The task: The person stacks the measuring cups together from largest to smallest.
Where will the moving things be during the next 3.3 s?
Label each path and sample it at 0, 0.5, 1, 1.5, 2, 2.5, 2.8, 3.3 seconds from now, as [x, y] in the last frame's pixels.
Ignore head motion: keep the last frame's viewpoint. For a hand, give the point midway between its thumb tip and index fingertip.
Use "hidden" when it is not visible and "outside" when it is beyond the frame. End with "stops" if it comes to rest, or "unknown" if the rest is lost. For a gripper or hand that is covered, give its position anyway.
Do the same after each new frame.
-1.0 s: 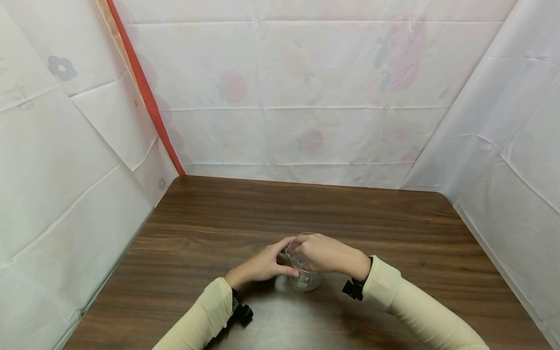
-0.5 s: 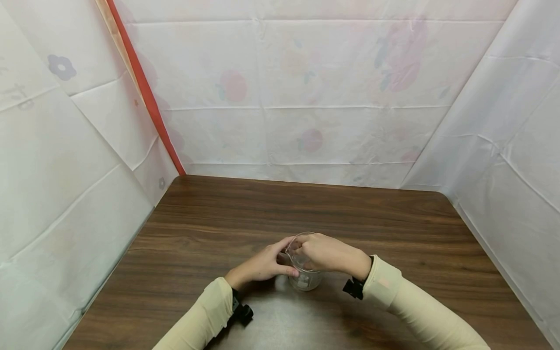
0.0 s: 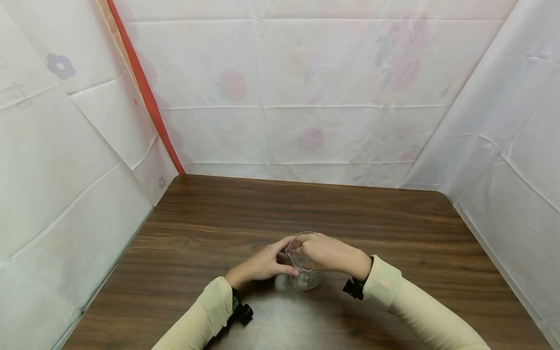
right hand: [293, 265] [291, 264] [287, 259] [287, 257] [288, 253] [292, 244] [293, 235] [305, 213]

